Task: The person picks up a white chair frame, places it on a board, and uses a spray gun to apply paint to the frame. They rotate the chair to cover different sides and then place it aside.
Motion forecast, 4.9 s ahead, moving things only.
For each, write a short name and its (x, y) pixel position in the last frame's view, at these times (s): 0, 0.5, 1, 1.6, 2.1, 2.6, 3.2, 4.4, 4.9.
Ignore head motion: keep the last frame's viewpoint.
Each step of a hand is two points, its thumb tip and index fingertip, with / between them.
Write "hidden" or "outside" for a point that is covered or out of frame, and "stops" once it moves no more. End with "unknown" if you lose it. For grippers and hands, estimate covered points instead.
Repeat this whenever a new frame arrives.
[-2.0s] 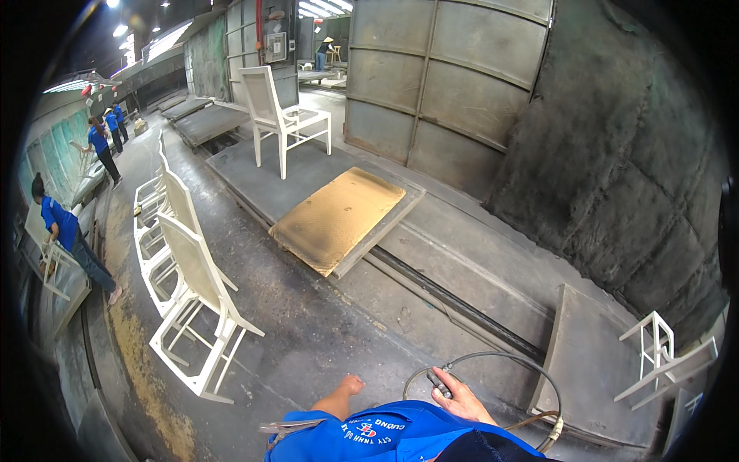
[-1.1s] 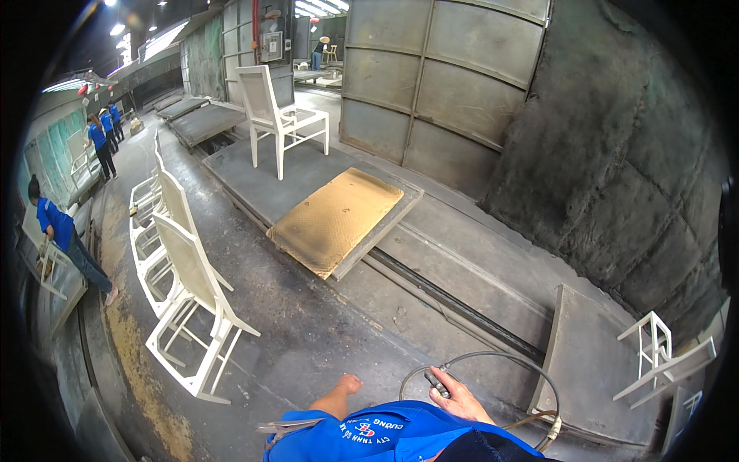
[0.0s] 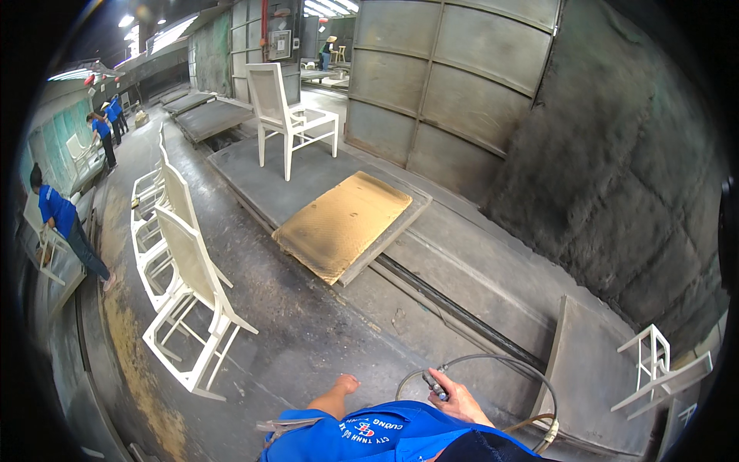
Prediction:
paint spray gun with hoses: (435, 385) (439, 383) (440, 383) (438, 386) (433, 392) (451, 400) (460, 418) (335, 306) (376, 245)
left hand: (362, 384)/(357, 383) (364, 383)/(359, 384) (364, 382)/(360, 382) (364, 383)/(359, 382) (359, 386)/(354, 386) (364, 386)/(358, 386) (335, 394)/(331, 394) (261, 386)/(262, 390) (258, 322)/(256, 326)
right hand: (430, 399)/(431, 371) (432, 396)/(434, 370) (433, 395)/(437, 369) (433, 397)/(436, 372) (427, 405)/(432, 380) (444, 410)/(448, 387) (457, 428)/(459, 407) (328, 313)/(331, 293) (370, 245)/(379, 237)

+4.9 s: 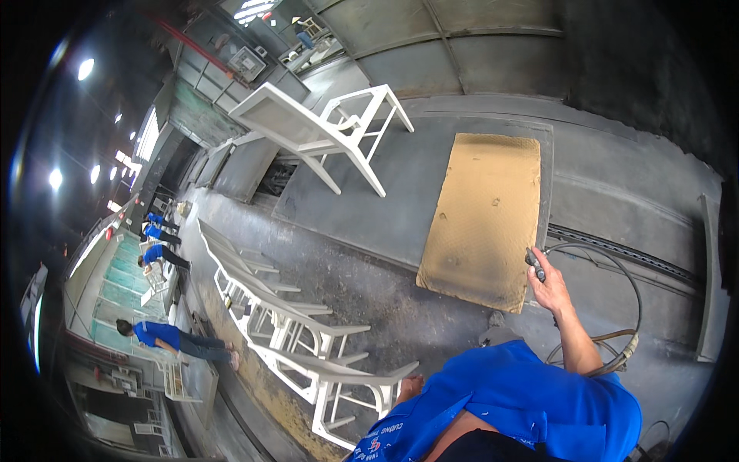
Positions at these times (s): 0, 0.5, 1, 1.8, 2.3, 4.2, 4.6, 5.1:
white chair frame with cane back: (329, 133) (329, 133) (332, 133) (346, 146) (340, 145) (319, 191) (319, 189) (329, 198)
paint spray gun with hoses: (536, 264) (552, 240) (494, 249) (378, 142) (354, 133) (344, 164) (351, 128) (367, 156)
left hand: (422, 373)/(422, 375) (399, 233)/(395, 225) (280, 83)/(266, 81) (268, 112)/(261, 108) (263, 109)/(258, 110) (219, 222)/(218, 203) (223, 235)/(220, 214) (221, 188)/(215, 181)
right hand: (530, 270)/(534, 248) (546, 242)/(555, 222) (487, 246)/(510, 235) (371, 149)/(379, 129) (348, 139)/(354, 122) (338, 170)/(337, 154) (343, 134)/(347, 118) (363, 166)/(363, 144)

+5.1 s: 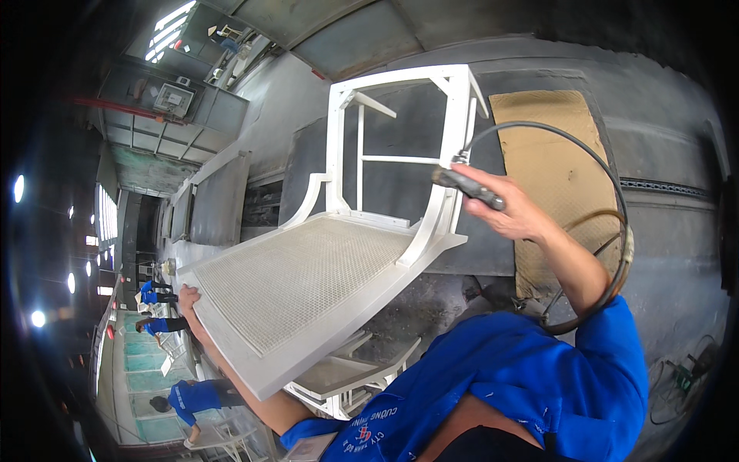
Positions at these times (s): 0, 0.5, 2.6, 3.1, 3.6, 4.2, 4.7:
white chair frame with cane back: (352, 231) (417, 130) hidden hidden (439, 113) (452, 133) (442, 131)
paint spray gun with hoses: (466, 186) (616, 211) (365, 147) (395, 147) (365, 140) (487, 317) (559, 412)
left hand: (210, 302)/(196, 295) (337, 73)/(279, 48) unknown
right hand: (466, 205)/(451, 164) (615, 216)/(621, 189) (353, 156)/(363, 131) (383, 154)/(399, 129) (352, 148)/(362, 124) (468, 327)/(488, 297) (537, 419)/(572, 396)

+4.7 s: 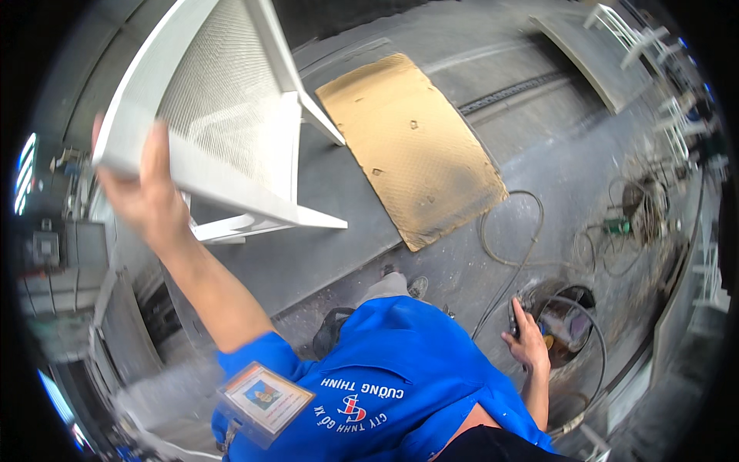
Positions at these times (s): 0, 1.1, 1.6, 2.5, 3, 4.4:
white chair frame with cane back: (231, 150) (185, 191) (198, 168) (469, 162) (461, 151) (457, 133)
paint spray gun with hoses: (517, 318) (434, 145) (491, 167) (591, 221) (564, 172) (529, 106)
left hand: (157, 133)/(118, 126) (46, 191)/(57, 213) (71, 213)/(59, 215) (354, 74)/(341, 87) (371, 95)/(363, 106) (472, 154)/(465, 153)
right hand: (503, 338)/(516, 298) (375, 198)/(364, 149) (355, 187)/(343, 167) (604, 191)/(593, 180) (580, 164)/(572, 158) (522, 44)/(529, 57)

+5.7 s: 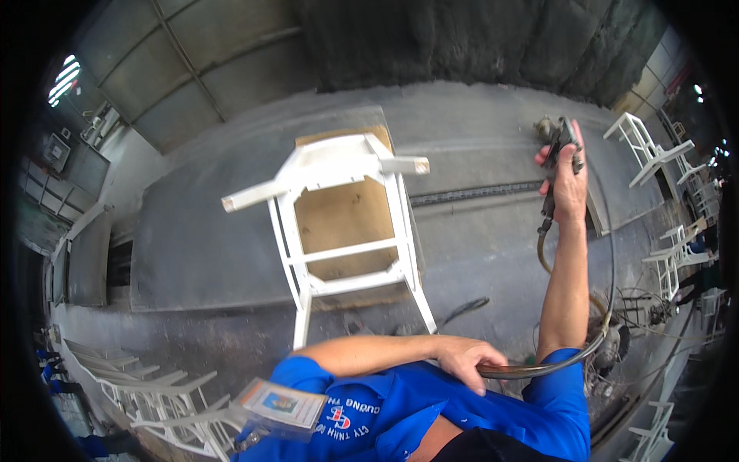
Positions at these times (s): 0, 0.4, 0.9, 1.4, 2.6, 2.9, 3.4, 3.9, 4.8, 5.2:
paint spray gun with hoses: (560, 147) outside outside (327, 67) (333, 132) (348, 127) (312, 133) (317, 133) (385, 219) (349, 235)
left hand: (477, 395)/(499, 382) (409, 316)/(408, 303) (345, 321)/(349, 296) (318, 330)/(318, 308) (326, 315)/(327, 292) (327, 322)/(326, 299) (340, 331)/(340, 310) (337, 366)/(335, 347) (327, 400)/(326, 390) (343, 400)/(342, 389)
right hand: (569, 142)/(570, 125) outside outside (315, 74)/(322, 60) (325, 137)/(329, 126) (340, 131)/(347, 122) (304, 138)/(310, 127) (303, 148)/(312, 127) (371, 225)/(386, 201) (338, 249)/(345, 224)

